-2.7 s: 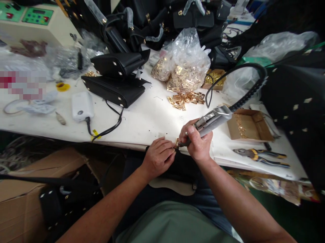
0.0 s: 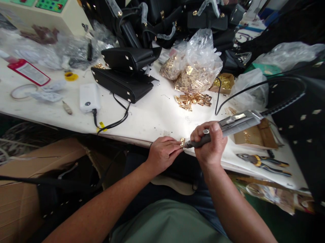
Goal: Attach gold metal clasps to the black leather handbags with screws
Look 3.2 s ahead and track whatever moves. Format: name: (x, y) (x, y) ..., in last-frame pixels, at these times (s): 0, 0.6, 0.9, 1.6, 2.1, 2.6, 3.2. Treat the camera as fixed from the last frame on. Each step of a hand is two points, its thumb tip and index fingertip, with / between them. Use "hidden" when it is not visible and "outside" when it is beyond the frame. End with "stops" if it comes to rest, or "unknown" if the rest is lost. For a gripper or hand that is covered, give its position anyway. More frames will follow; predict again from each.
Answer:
grey electric screwdriver: (227, 128) (229, 128) (228, 128) (229, 128) (224, 127) (217, 127) (206, 125)
right hand: (213, 124)/(206, 133) (213, 125)/(207, 134) (212, 126)/(206, 134) (213, 125)/(207, 132) (203, 124)/(199, 134) (194, 127)/(192, 136) (182, 129)/(185, 138)

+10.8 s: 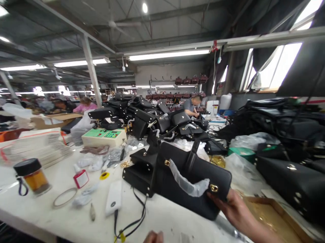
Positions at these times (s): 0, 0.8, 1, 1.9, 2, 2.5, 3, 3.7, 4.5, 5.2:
black leather handbag: (190, 180) outside outside outside outside outside hidden outside outside outside
right hand: (208, 194)/(207, 201) outside outside outside outside outside outside outside (204, 224)/(206, 227) (203, 196)/(202, 191)

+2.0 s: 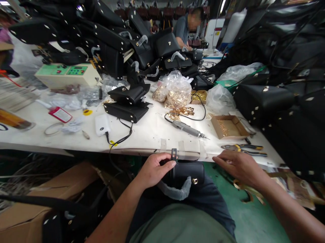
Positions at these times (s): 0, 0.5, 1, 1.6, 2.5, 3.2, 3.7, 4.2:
black leather handbag: (183, 175) (173, 192) (156, 232) (184, 187) (177, 158) (175, 164) stops
left hand: (175, 163)/(177, 163) (163, 168)/(166, 172) (136, 192)/(134, 161) (174, 161)/(172, 152) (173, 138)/(174, 139) (175, 143)/(170, 148) (173, 141)/(170, 145) (172, 141)/(171, 145)
right hand: (213, 157)/(217, 163) (156, 169)/(159, 164) (143, 166)/(144, 163) (177, 146)/(178, 145) (172, 132)/(174, 134) (178, 120)/(178, 118) (177, 116)/(177, 117) unknown

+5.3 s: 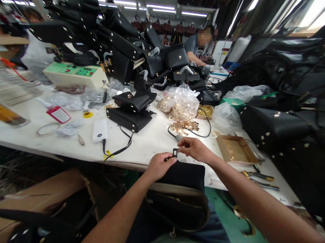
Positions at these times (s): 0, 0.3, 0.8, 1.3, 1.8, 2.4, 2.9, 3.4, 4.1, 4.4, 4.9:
left hand: (176, 158)/(176, 162) (175, 156)/(174, 164) (176, 157)/(175, 151) (175, 155)/(176, 151) (177, 154)/(177, 151) (178, 154)/(178, 150) (178, 153)/(177, 149) (178, 153)/(178, 151) (178, 152)/(178, 152) (178, 153)/(179, 152) (179, 153)/(181, 153)
right hand: (179, 149)/(179, 147) (178, 154)/(177, 153) (177, 149)/(175, 145) (176, 152)/(173, 149) (177, 153)/(176, 150) (180, 151)/(178, 151) (180, 149)/(178, 147) stops

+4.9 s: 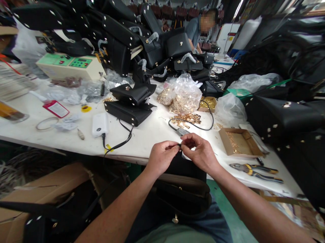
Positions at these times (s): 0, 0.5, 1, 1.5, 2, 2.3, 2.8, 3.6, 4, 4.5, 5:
black leather handbag: (182, 183) (182, 182) (183, 182) (183, 182) (183, 185) (183, 186) (184, 185) (183, 186) (183, 186) (183, 189) (179, 239)
gold metal clasp: (180, 146) (180, 147) (180, 148) (180, 146) (179, 150) (180, 151) (181, 151) (180, 151) (180, 149) (180, 153) (180, 208)
left hand: (179, 147)/(181, 146) (179, 149)/(180, 148) (179, 149)/(180, 148) (180, 148)/(180, 147) (180, 149)/(179, 147) (180, 150)/(179, 149) (178, 155)/(183, 152) (178, 154)/(182, 152) (179, 153)/(182, 152) (179, 157)/(182, 156) (175, 212)/(181, 212)
right hand: (182, 147)/(181, 141) (183, 148)/(181, 141) (183, 150)/(181, 142) (186, 147)/(182, 142) (181, 156)/(178, 152) (182, 157)/(180, 159) (184, 155)/(180, 158) (184, 155)/(182, 158) (185, 154)/(180, 156) (185, 157)/(183, 162) (182, 217)/(186, 228)

